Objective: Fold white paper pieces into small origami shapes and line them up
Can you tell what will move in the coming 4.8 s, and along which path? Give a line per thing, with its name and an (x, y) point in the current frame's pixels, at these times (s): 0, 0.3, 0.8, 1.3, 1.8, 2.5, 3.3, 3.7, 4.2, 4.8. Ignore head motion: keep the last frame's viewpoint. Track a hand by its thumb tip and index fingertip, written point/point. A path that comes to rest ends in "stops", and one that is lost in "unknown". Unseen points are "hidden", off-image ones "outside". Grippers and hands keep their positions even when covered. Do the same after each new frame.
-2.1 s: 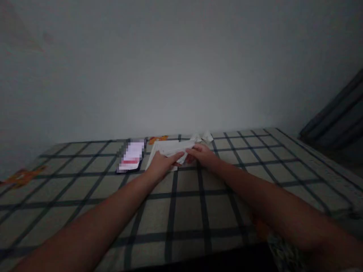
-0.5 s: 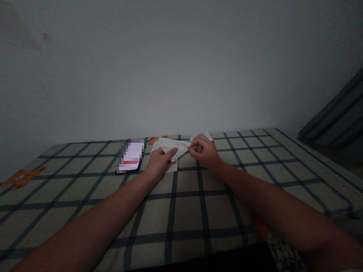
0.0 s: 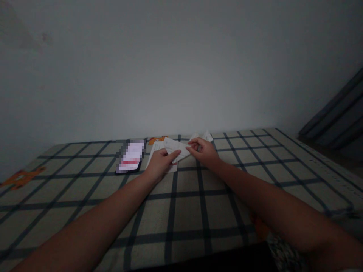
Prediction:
left hand: (181, 151)/(180, 151) (181, 153)/(182, 153) (181, 154)/(183, 151) (178, 155)/(181, 150) (177, 149)/(178, 146) (175, 147)/(178, 146) (177, 148)/(178, 146) (180, 151)/(182, 151) (171, 144)/(174, 148) (182, 155)/(181, 152)
right hand: (188, 149)/(189, 145) (186, 151)/(187, 149) (187, 152)/(184, 151) (185, 156)/(182, 155) (185, 156)/(182, 152) (186, 151)/(188, 157) (185, 152)/(190, 158) (185, 151)/(189, 157) (186, 150)/(190, 157) (186, 155)/(186, 156)

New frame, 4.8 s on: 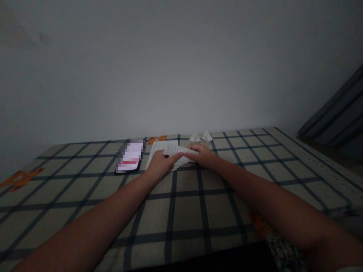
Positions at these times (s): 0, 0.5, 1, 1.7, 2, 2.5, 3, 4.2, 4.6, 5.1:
white folded paper piece: (180, 153) (179, 150) (176, 147) (181, 152) (183, 151) (184, 146) (183, 143) (180, 141) (181, 142) (181, 145)
left hand: (182, 155)/(181, 152) (177, 150)/(175, 146) (173, 146)/(172, 147) (178, 151)/(176, 150) (176, 150)/(174, 153) (171, 145)/(172, 141) (170, 145)/(168, 136) (175, 149)/(174, 145) (175, 147)/(175, 149) (179, 152)/(176, 140)
right hand: (185, 155)/(186, 156) (187, 152)/(188, 152) (191, 147)/(190, 149) (188, 152)/(192, 154) (191, 150)/(193, 151) (195, 144)/(197, 147) (193, 140)/(194, 142) (191, 145)/(190, 143) (193, 140)/(193, 143) (191, 143)/(194, 146)

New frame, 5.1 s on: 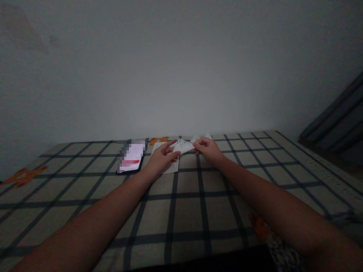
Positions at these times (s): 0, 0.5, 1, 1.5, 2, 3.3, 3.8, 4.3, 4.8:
white folded paper piece: (183, 147) (183, 157) (183, 153) (183, 155) (183, 156) (183, 160) (183, 154) stops
left hand: (180, 153)/(177, 142) (183, 159)/(180, 162) (184, 157)/(183, 157) (185, 158)/(183, 160) (186, 159)/(184, 162) (186, 161)/(185, 164) (184, 157)/(184, 158) stops
right hand: (193, 145)/(195, 147) (191, 148)/(193, 148) (191, 146)/(189, 146) (188, 153)/(190, 158) (188, 155)/(192, 159) (190, 148)/(192, 156) (187, 155)/(189, 159) (186, 154)/(189, 160) (185, 158)/(187, 162)

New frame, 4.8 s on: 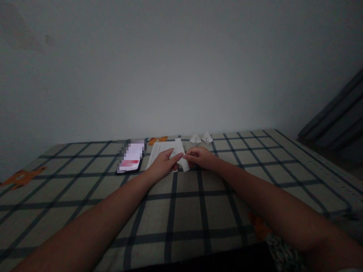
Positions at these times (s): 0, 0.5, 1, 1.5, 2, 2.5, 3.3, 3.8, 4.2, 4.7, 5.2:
white folded paper piece: (180, 153) (180, 146) (181, 143) (180, 142) (179, 142) (180, 142) (180, 143) (183, 146) (184, 147) (185, 149) (185, 150)
left hand: (182, 155)/(181, 160) (184, 147)/(182, 150) (186, 146)/(185, 146) (185, 144)/(185, 145) (185, 146)/(185, 145) (184, 144)/(184, 146) (184, 144)/(185, 146) (188, 147)/(187, 148) (184, 144)/(186, 145) (187, 148)/(186, 149) (186, 145)/(185, 147)
right hand: (185, 158)/(187, 162) (184, 153)/(185, 156) (185, 149)/(186, 154) (187, 149)/(185, 150) (188, 151)/(186, 152) (190, 151)/(192, 154) stops

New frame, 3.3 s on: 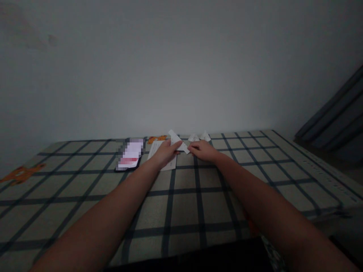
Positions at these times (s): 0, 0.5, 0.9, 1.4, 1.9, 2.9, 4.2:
white folded paper piece: (178, 141) (181, 144) (183, 146) (184, 147) (184, 148) (182, 147) (188, 142)
right hand: (188, 149)/(191, 153) (188, 148)/(188, 151) (188, 150)/(190, 152) (188, 149)/(187, 151) (188, 149)/(190, 151) (189, 149)/(189, 151) (192, 143)/(194, 145)

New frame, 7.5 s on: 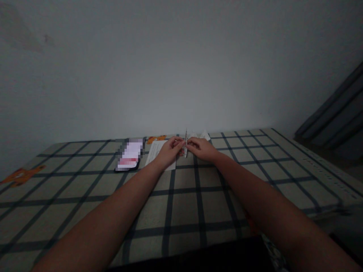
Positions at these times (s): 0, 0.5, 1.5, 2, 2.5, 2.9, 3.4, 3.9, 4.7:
left hand: (185, 142)/(184, 142) (188, 148)/(185, 136) (185, 150)/(186, 140) (188, 153)/(189, 140) (183, 140)/(187, 141) (184, 142)/(186, 143) (182, 140)/(183, 141) stops
right hand: (187, 147)/(187, 148) (188, 150)/(189, 150) (190, 144)/(186, 138) (190, 145)/(189, 140) (190, 145)/(185, 141) (189, 145)/(187, 142) (191, 143)/(188, 135) (187, 143)/(186, 140) (189, 142)/(185, 139)

